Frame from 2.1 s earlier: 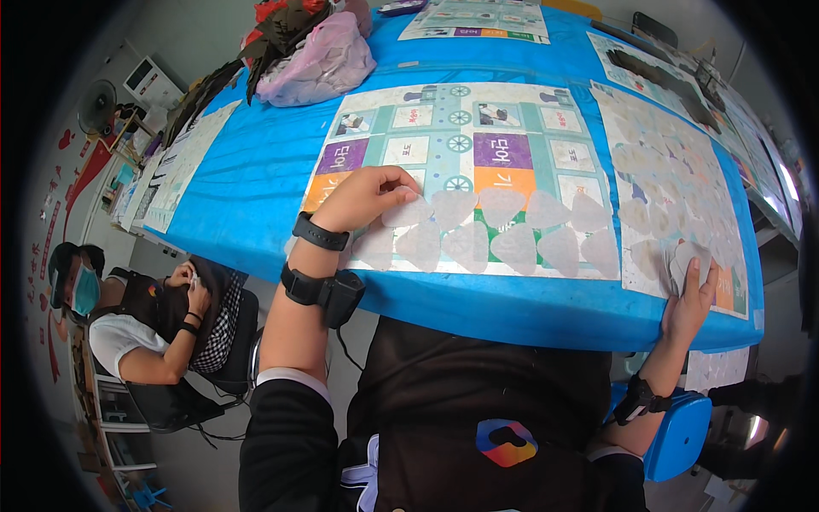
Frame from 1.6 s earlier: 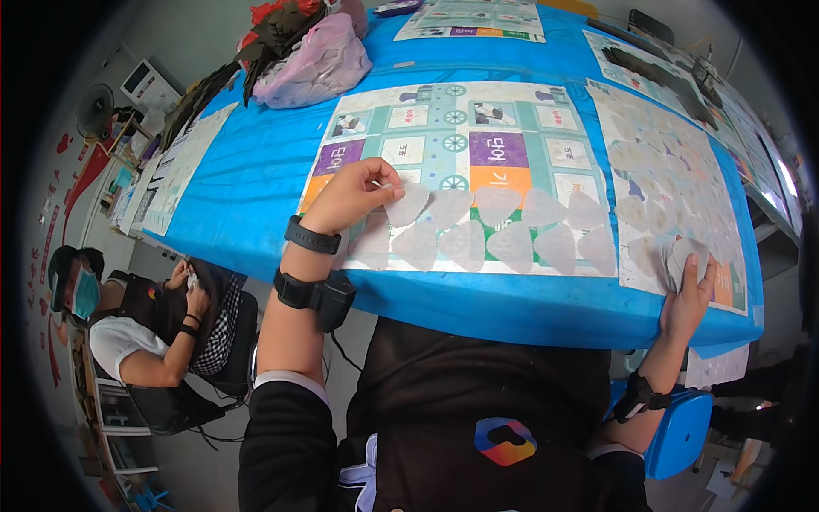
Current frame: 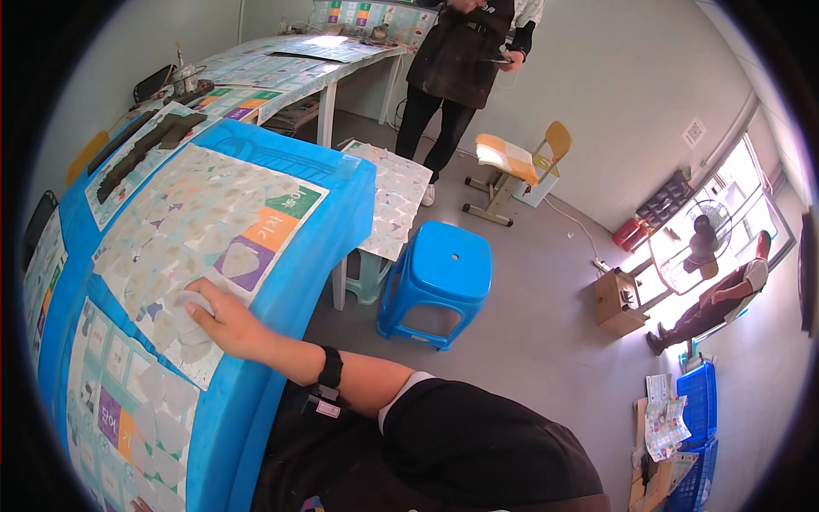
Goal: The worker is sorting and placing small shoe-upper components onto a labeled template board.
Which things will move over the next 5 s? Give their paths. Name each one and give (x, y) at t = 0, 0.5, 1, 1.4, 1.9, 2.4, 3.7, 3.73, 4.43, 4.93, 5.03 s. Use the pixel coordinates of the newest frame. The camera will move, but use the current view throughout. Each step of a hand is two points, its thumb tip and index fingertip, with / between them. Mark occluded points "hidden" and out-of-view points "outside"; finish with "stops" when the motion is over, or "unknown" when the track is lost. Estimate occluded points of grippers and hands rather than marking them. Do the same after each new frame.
stack of white fabric pieces: (193, 316) (174, 429) outside outside (224, 500) (231, 503) outside outside outside (250, 509) (235, 483)
right hand: (188, 311)/(187, 296) (185, 428)/(165, 418) (189, 511)/(178, 505) (206, 511)/(188, 501) (215, 485)/(209, 489) (211, 479)/(206, 484) outside outside (240, 508)/(224, 503) (230, 498)/(221, 499) (219, 470)/(207, 468)

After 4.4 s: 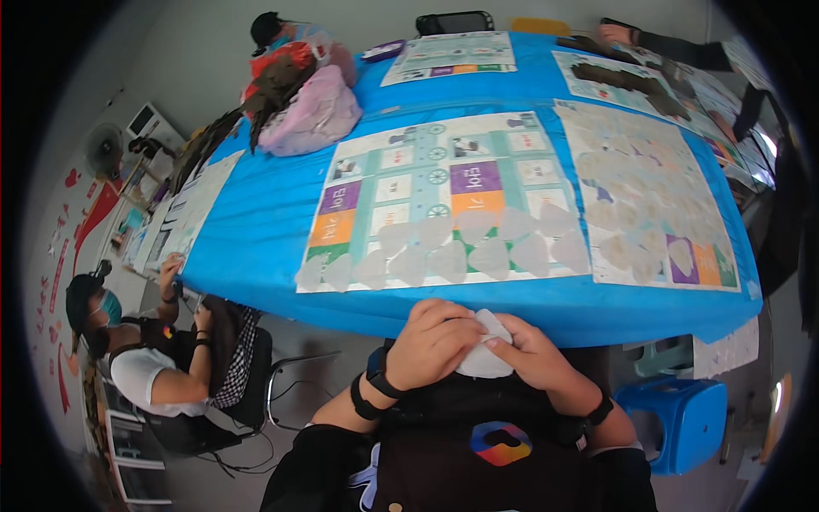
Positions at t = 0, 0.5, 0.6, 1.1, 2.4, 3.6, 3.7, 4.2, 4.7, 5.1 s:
stack of white fabric pieces: (486, 348) (491, 352) (516, 333) (673, 251) (665, 263) (641, 242) (642, 241) (641, 237) (638, 231) (630, 230)
white teardrop fabric piece: hidden (461, 320) (431, 288) (364, 231) (366, 238) hidden hidden hidden hidden hidden
left hand: (471, 343)/(479, 334) (447, 321)/(445, 310) (412, 283)/(408, 273) (361, 223)/(360, 219) (363, 234)/(360, 221) (446, 323)/(500, 327) (425, 298)/(488, 301) (451, 249)/(493, 221) (496, 320)/(545, 289) (581, 473)/(674, 417)
right hand: (489, 342)/(478, 322) (499, 331)/(483, 319) (528, 315)/(515, 300) (678, 244)/(680, 227) (671, 250)/(678, 234) (648, 230)/(644, 217) (648, 229)/(646, 216) (642, 223)/(638, 209) (643, 223)/(641, 209) (638, 219)/(633, 208)

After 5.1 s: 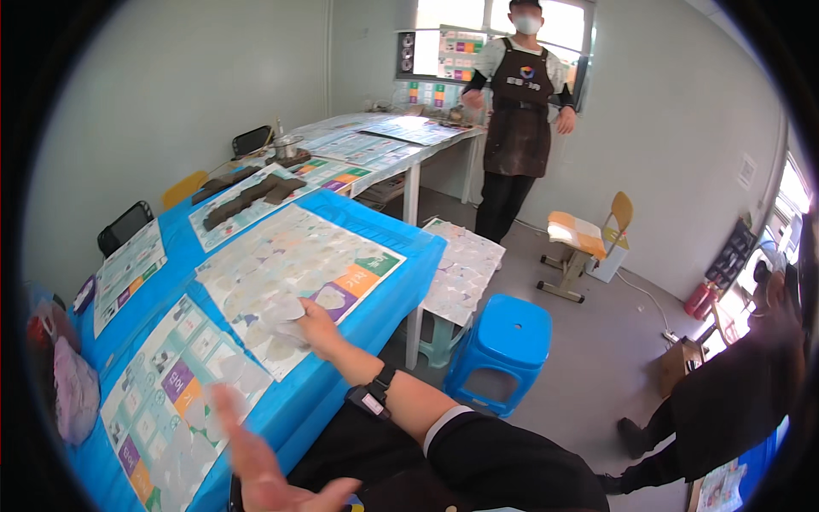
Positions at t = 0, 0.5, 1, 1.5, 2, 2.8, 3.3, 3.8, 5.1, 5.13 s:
stack of white fabric pieces: (288, 320) (286, 323) (297, 320) (298, 322) (284, 336) (293, 352) (284, 350) (284, 371) stops
left hand: (354, 492)/(261, 432) outside (214, 477)/(262, 468) (184, 392)/(205, 357) (289, 336)/(267, 310) (289, 355)/(288, 347) (285, 354)/(281, 351) (279, 369)/(277, 370) (284, 377)/(280, 373) (284, 377)/(280, 373)
right hand: (284, 310)/(280, 304) (281, 312)/(277, 305) (290, 315)/(286, 304) (292, 313)/(286, 304) (288, 335)/(274, 314) (289, 316)/(282, 306) (284, 332)/(273, 320) (290, 322)/(290, 295) (306, 387)/(267, 342) (307, 388)/(266, 343)

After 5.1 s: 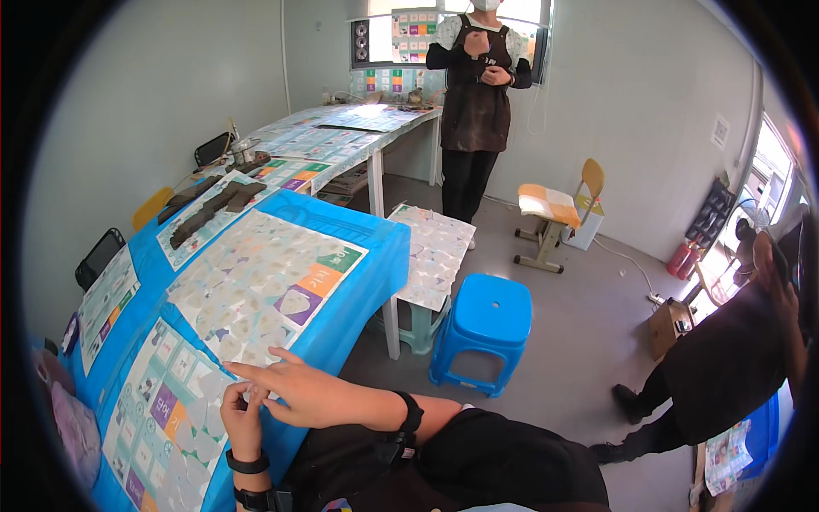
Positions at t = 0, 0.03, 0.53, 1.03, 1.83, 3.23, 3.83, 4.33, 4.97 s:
stack of white fabric pieces: (260, 388) (260, 388) (260, 385) (250, 410) (262, 417) (284, 317) stops
white teardrop fabric piece: hidden hidden hidden hidden (139, 492) outside outside stops
left hand: (258, 391)/(254, 388) (258, 391)/(254, 388) (259, 387)/(256, 386) (250, 425)/(242, 418) (194, 493)/(182, 487) outside outside stops
right hand: (275, 400)/(228, 361) (275, 401)/(228, 362) (268, 395)/(236, 353) (256, 410)/(244, 399) (259, 413)/(253, 402) (285, 307)/(282, 296) unknown

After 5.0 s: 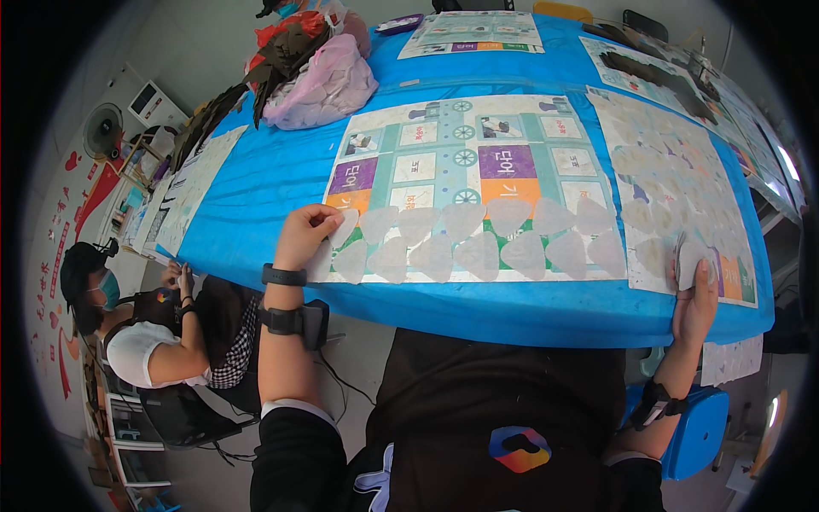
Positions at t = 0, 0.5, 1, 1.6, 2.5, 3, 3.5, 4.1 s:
stack of white fabric pieces: (684, 260) (676, 258) (672, 259) (668, 253) (697, 265) (687, 261) (686, 268) (678, 260)
white teardrop fabric piece: (342, 227) hidden hidden hidden (375, 228) stops
left hand: (339, 220)/(339, 217) (348, 247)/(348, 213) (341, 227)/(333, 204) (402, 270)/(406, 248) (540, 422)/(542, 438) (258, 501)/outside (207, 309)/(174, 319) (333, 236)/(299, 195)

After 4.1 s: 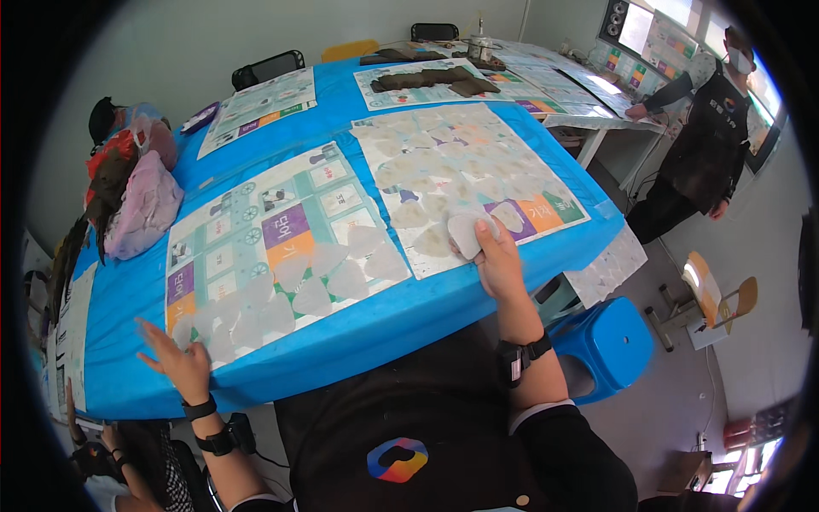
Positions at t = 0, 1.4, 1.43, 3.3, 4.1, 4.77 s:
stack of white fabric pieces: (470, 232) (466, 234) (468, 233) (457, 231) (434, 268) (426, 288)
left hand: (186, 346)/(147, 319) (244, 348)/(256, 360) (244, 348)/(250, 348) unknown
right hand: (486, 220)/(470, 212) (477, 224)/(463, 215) (478, 225)/(464, 215) (472, 221)/(458, 212) (443, 264)/(421, 236) (419, 283)/(406, 259)

